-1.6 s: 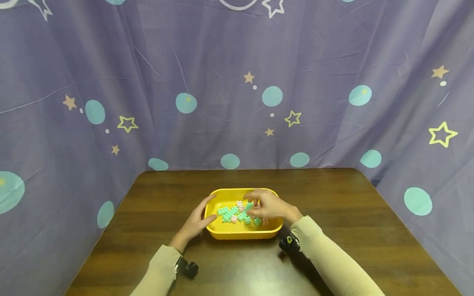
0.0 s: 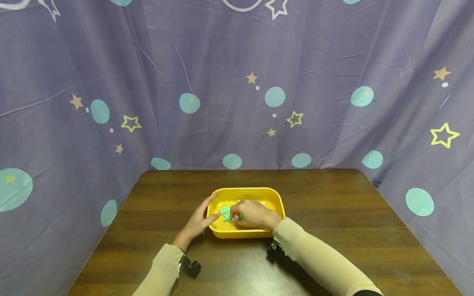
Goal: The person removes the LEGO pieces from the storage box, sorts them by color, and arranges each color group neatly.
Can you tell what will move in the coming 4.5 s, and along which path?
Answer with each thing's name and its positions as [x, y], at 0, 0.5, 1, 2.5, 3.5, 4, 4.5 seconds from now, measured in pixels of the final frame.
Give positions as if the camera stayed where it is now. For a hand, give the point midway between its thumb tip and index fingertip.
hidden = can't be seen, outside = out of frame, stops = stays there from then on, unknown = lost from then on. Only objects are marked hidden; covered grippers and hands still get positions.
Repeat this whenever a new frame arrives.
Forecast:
small pink LEGO brick: [236, 218] [236, 212] [246, 195] [286, 190] [288, 198] stops
right hand: [229, 221] [229, 214] [238, 197] [280, 191] [282, 199] [281, 199] [274, 184]

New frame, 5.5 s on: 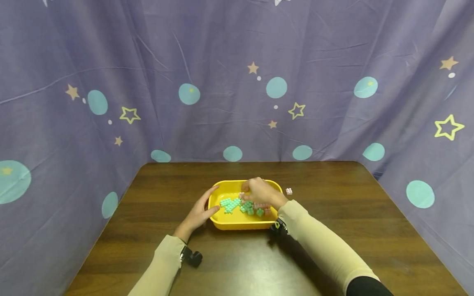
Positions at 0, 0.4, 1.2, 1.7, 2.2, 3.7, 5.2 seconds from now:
small pink LEGO brick: [243, 201] [243, 201] [242, 201] [242, 201] [244, 200] [288, 179] [298, 190]
right hand: [235, 195] [235, 198] [236, 200] [235, 200] [236, 196] [281, 178] [294, 189]

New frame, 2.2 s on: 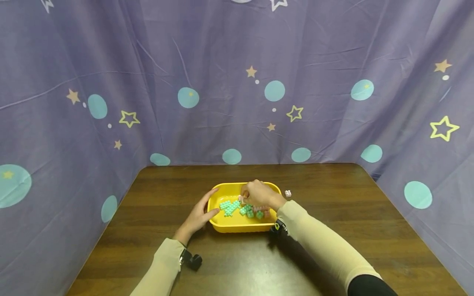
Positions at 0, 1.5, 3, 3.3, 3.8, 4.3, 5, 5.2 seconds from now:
small pink LEGO brick: [243, 202] [286, 181] [297, 192] stops
right hand: [236, 199] [280, 180] [293, 191] [291, 192] [292, 193] [292, 194] [279, 182] [270, 179]

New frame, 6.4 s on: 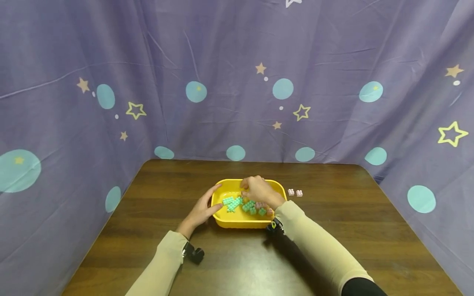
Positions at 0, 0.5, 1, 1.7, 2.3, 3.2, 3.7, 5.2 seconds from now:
small pink LEGO brick: [243, 194] [243, 194] [244, 195] [244, 195] [248, 192] [265, 181] [281, 178] [308, 191]
right hand: [235, 190] [236, 194] [237, 195] [237, 194] [242, 190] [259, 182] [274, 177] [302, 190]

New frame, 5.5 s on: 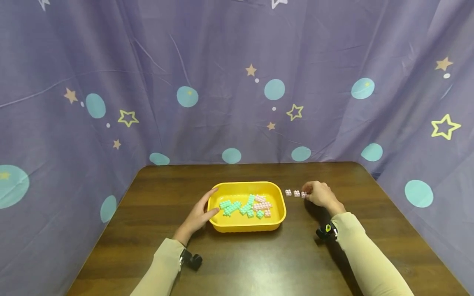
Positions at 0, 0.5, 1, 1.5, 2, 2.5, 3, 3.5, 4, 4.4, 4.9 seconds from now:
small pink LEGO brick: [267, 214] [267, 214] [267, 214] [267, 214] [267, 214] [267, 214] [267, 213] [266, 213] [266, 212] [265, 212] [266, 204]
right hand: [299, 194] [298, 194] [299, 194] [301, 191] [290, 182] [268, 193] [255, 207] [260, 211] [262, 212] [261, 211] [260, 204]

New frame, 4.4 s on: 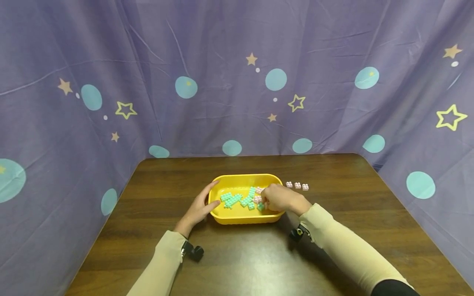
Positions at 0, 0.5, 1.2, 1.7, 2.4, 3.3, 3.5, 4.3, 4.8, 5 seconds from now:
small pink LEGO brick: [266, 205] [266, 197] [276, 186] [285, 183] [291, 188] [293, 196] stops
right hand: [262, 204] [260, 197] [271, 185] [280, 184] [286, 188] [288, 195] [288, 197] [286, 200] stops

